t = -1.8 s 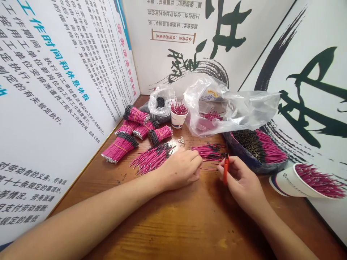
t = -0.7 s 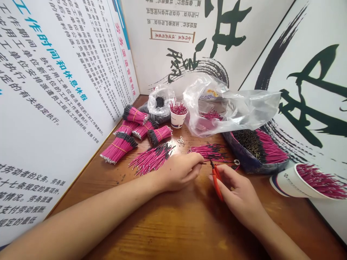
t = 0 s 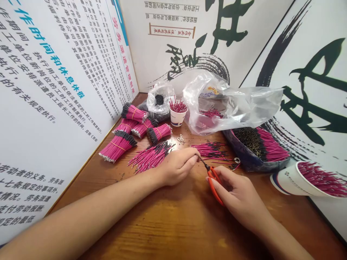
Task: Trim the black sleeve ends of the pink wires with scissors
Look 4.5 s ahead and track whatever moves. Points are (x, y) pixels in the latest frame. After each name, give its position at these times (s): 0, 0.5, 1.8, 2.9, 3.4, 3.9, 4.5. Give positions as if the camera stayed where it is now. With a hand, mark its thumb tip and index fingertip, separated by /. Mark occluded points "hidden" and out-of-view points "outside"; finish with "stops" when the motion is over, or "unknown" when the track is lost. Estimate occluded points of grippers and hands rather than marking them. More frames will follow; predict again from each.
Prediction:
orange-handled scissors: (212, 176) (212, 176) (212, 176) (212, 175) (212, 175) (212, 175) (219, 169)
pink wire with black sleeve: (195, 155) hidden (196, 154) (197, 154) (198, 156) (198, 157) (206, 160)
right hand: (209, 179)/(212, 186) (208, 178)/(215, 187) (209, 177)/(214, 187) (210, 178)/(215, 186) (209, 178)/(216, 188) (209, 178)/(213, 186) (216, 169)/(213, 174)

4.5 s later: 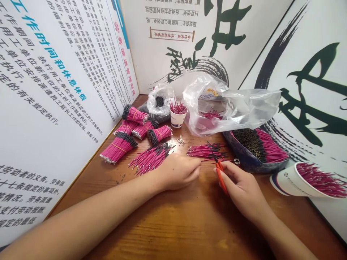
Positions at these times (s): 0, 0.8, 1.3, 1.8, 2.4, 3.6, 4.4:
orange-handled scissors: (219, 170) (227, 167) (224, 167) (221, 166) (219, 176) (212, 176) (211, 176)
pink wire with black sleeve: hidden hidden hidden (205, 165) (211, 169) (196, 154) (196, 154)
left hand: (198, 167)/(196, 168) (197, 169)/(199, 165) (193, 164)/(193, 165) (191, 164)/(191, 164) (201, 172)/(204, 173) (196, 155)/(198, 160) (196, 154)/(196, 162)
right hand: (216, 170)/(214, 175) (221, 163)/(218, 168) (219, 163)/(217, 169) (216, 168)/(216, 168) (211, 177)/(215, 181) (209, 178)/(211, 185) (208, 178)/(213, 186)

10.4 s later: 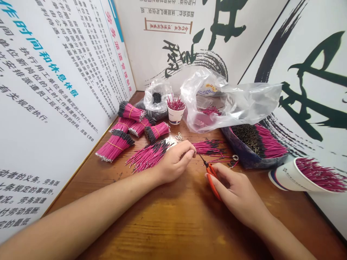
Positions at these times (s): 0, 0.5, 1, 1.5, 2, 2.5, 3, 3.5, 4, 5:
left hand: (193, 151)/(194, 160) (193, 150)/(192, 160) (193, 151)/(192, 159) (193, 151)/(193, 160) (193, 151)/(193, 159) (193, 152)/(194, 160) (189, 148)/(196, 153) (190, 148)/(192, 155) (191, 147)/(195, 150) (195, 152)/(195, 155)
right hand: (207, 176)/(214, 185) (207, 176)/(214, 185) (207, 175)/(215, 185) (207, 175)/(214, 185) (207, 176)/(214, 186) (206, 175)/(212, 185) (205, 176)/(209, 183) (211, 170)/(212, 176) (206, 175)/(209, 182) (207, 175)/(209, 182)

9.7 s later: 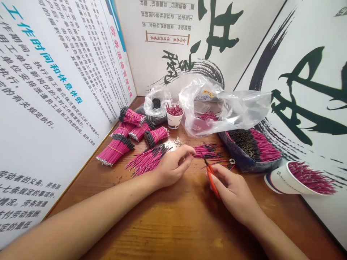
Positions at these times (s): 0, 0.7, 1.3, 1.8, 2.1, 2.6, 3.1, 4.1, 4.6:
orange-handled scissors: (210, 176) (216, 176) (235, 167) (243, 167) (240, 163) (220, 156) (205, 163) (199, 169) (194, 171)
pink wire with black sleeve: hidden hidden hidden hidden hidden (203, 163) (197, 161) (183, 149) (178, 147)
left hand: (192, 158)/(194, 158) (197, 176)/(197, 178) (168, 154)/(167, 157) (204, 171)/(203, 171) (203, 165)/(202, 166) (190, 165)/(191, 167) (186, 169)/(192, 168) (181, 149)/(182, 153) (180, 146)/(180, 152)
right hand: (207, 174)/(205, 181) (212, 174)/(209, 175) (231, 164)/(225, 164) (240, 160)/(234, 159) (238, 157)/(232, 158) (214, 154)/(214, 153) (198, 161)/(199, 159) (196, 170)/(196, 172) (192, 172)/(193, 174)

